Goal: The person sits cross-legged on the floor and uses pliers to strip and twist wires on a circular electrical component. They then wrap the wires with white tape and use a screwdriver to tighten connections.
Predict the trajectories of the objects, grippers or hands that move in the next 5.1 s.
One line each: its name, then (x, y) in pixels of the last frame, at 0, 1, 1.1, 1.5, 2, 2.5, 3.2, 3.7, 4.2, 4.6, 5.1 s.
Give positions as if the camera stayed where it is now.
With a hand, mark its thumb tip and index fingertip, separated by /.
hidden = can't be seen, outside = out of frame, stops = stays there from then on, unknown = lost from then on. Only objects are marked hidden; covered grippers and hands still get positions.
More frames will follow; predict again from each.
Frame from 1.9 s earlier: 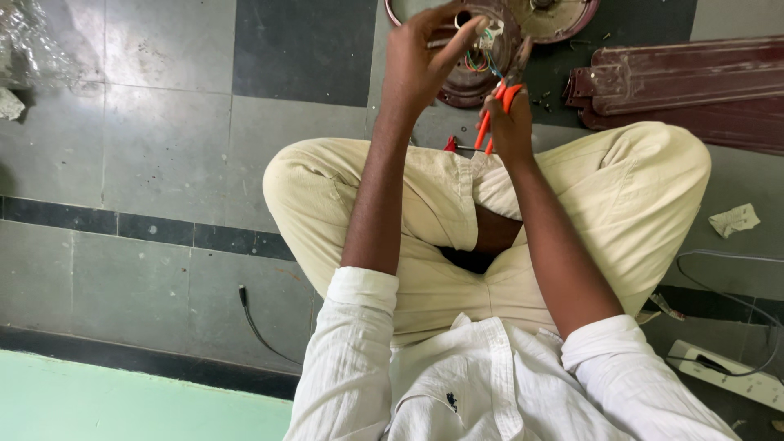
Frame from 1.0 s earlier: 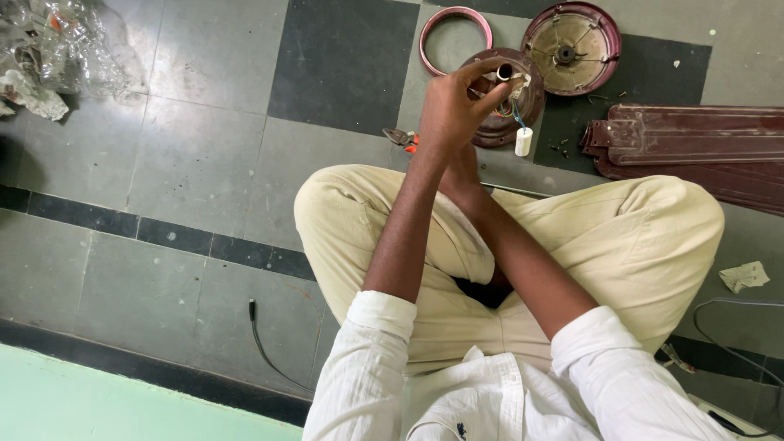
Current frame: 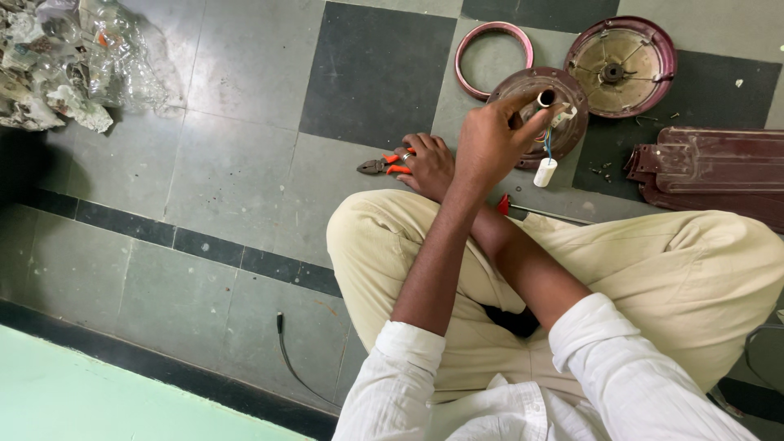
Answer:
maroon fan motor with rod: (539, 118) (531, 126) (530, 124) (534, 126) (535, 124) (538, 121) (538, 121) (539, 125) (551, 127) (548, 129) (550, 134)
white cylindrical capacitor: (545, 173) (545, 173) (545, 173) (545, 173) (543, 191) (550, 195) (533, 185) (533, 180) (534, 175) (529, 175) (528, 172)
plastic wire connector with ring holder: (562, 114) (562, 114) (562, 114) (564, 130) (559, 147) (571, 147) (566, 142) (561, 143) (564, 133) stops
left hand: (550, 112)/(538, 90) (523, 152)/(510, 133) (525, 156)/(514, 135) (532, 154)/(520, 139) (528, 151)/(517, 131) (537, 155)/(529, 139) (535, 154)/(530, 139) (542, 148)/(531, 137) (549, 122)/(540, 115) (540, 122)/(533, 103) (541, 123)/(537, 115)
right hand: (403, 180)/(401, 153) (577, 188)/(581, 182) (561, 174)/(565, 165) (552, 147)/(575, 118) (556, 152)/(561, 145) (560, 153)/(584, 138) (572, 147)/(577, 133) (566, 145)/(568, 145) (572, 138)/(568, 143) (571, 134)/(571, 135) (568, 138)/(579, 126)

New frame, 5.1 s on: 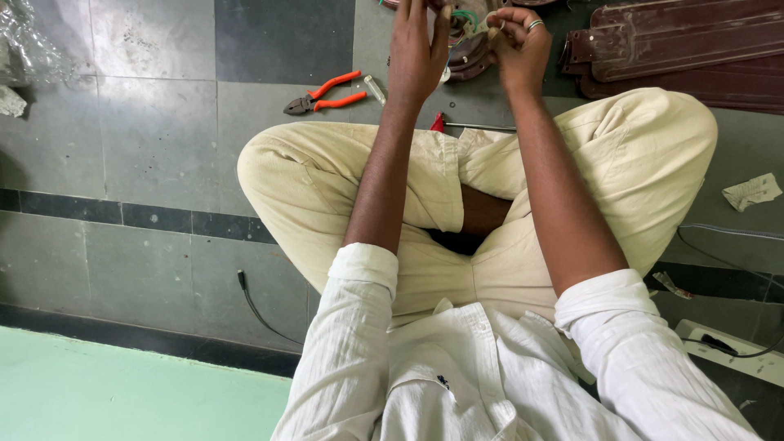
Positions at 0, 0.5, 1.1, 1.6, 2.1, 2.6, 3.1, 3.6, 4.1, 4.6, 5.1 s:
white cylindrical capacitor: (445, 75) (449, 78) (444, 73) (448, 70) (450, 50) (455, 51) (459, 49) (462, 47) (432, 55) (434, 64) (458, 81)
plastic wire connector with ring holder: (484, 27) (475, 25) (472, 25) (472, 31) (468, 33) (467, 31) (470, 29) (473, 26) (476, 31) (479, 35) (478, 25)
left hand: (443, 13)/(436, 4) (447, 8)/(437, 7) (448, 23)/(433, 15) (445, 64)/(434, 62) (441, 50)/(442, 49) (447, 52)/(451, 53) (450, 51)/(455, 52) (454, 48)/(457, 51) (442, 53)/(428, 43) (445, 67)/(427, 54) (464, 72)/(448, 60)
right hand: (491, 33)/(499, 17) (487, 27)/(483, 36) (486, 28)/(486, 36) (484, 37)/(484, 47) (478, 43)/(481, 42) (475, 46)/(474, 44) (481, 42)/(476, 42) (486, 35)/(481, 48) (488, 41)/(490, 33) (478, 51)/(488, 24) (493, 31)/(493, 23)

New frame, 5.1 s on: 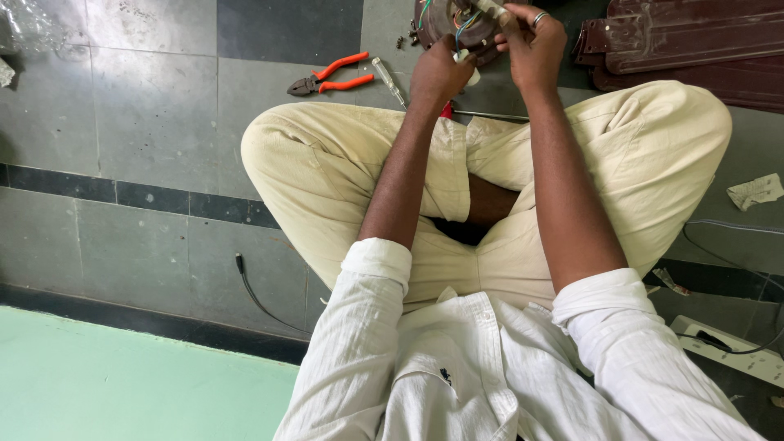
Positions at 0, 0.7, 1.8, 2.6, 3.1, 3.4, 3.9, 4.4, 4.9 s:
white cylindrical capacitor: (467, 66) (468, 68) hidden hidden hidden hidden (443, 79) hidden hidden
plastic wire connector with ring holder: (489, 9) (489, 10) (477, 26) (474, 29) (472, 33) (469, 38) (469, 37) (473, 38) (476, 36)
left hand: (472, 58)/(455, 44) (466, 30)/(458, 34) (464, 33)/(456, 26) (453, 30)/(451, 22) (458, 31)/(459, 29) (462, 34)/(461, 31) (452, 36)/(463, 25) (455, 48)/(456, 37) (459, 50)/(460, 37)
right hand: (504, 15)/(505, 7) (505, 13)/(506, 10) (484, 37)/(483, 26) (480, 42)/(472, 45) (475, 52)/(470, 42) (473, 58)/(472, 37) (473, 57)/(474, 34) (478, 51)/(480, 34) (485, 47)/(488, 31)

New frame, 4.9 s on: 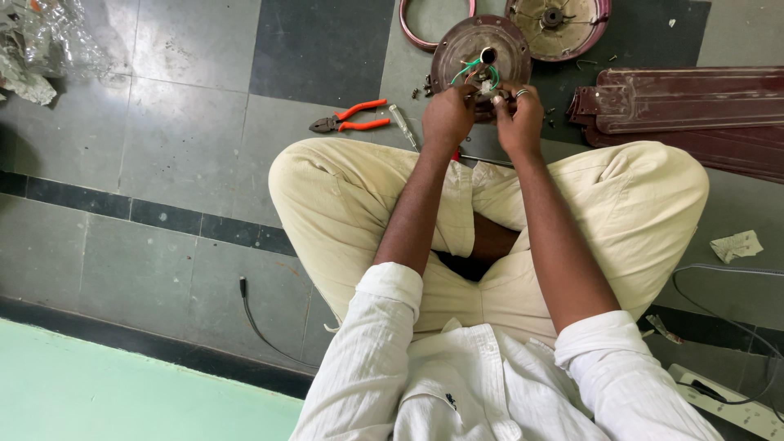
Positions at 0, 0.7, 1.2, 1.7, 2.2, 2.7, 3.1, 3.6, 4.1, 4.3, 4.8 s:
left hand: (473, 100)/(475, 89) (473, 96)/(475, 83) (475, 95)/(476, 84) (474, 92)/(475, 86) (470, 95)/(475, 84) (472, 95)/(475, 85) (470, 97)/(474, 84) (468, 97)/(468, 70) (468, 74)/(472, 73) (471, 78)/(466, 77) (468, 77)/(462, 79)

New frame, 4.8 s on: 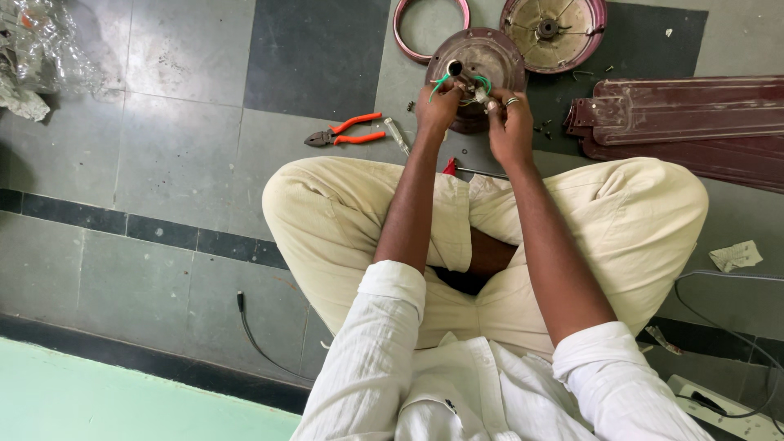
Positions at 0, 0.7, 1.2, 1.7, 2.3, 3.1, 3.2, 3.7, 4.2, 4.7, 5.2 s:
white cylindrical capacitor: (446, 136) (444, 140) (447, 141) (461, 126) (461, 126) (461, 126) (461, 126) hidden hidden hidden hidden
plastic wire connector with ring holder: (485, 99) (483, 99) (477, 100) (487, 98) (494, 83) (505, 78) (500, 93) (496, 89) (475, 65) (476, 67) (480, 83)
left hand: (461, 86)/(455, 87) (461, 97)/(458, 111) (460, 92)/(457, 108) (462, 95)/(457, 92) (483, 75)/(475, 65) (469, 65)/(464, 56) (472, 67)/(466, 57) (475, 101)/(458, 77) (470, 87)/(457, 72) (468, 85)/(456, 69) (464, 68)/(457, 60)
right hand: (492, 104)/(492, 94) (487, 107)/(489, 97) (479, 114)/(484, 102) (492, 108)/(492, 98) (503, 88)/(502, 90) (505, 92)/(505, 82) (499, 103)/(499, 91) (500, 95)/(504, 82) (479, 71)/(471, 57) (484, 67)/(472, 52) (485, 81)/(483, 69)

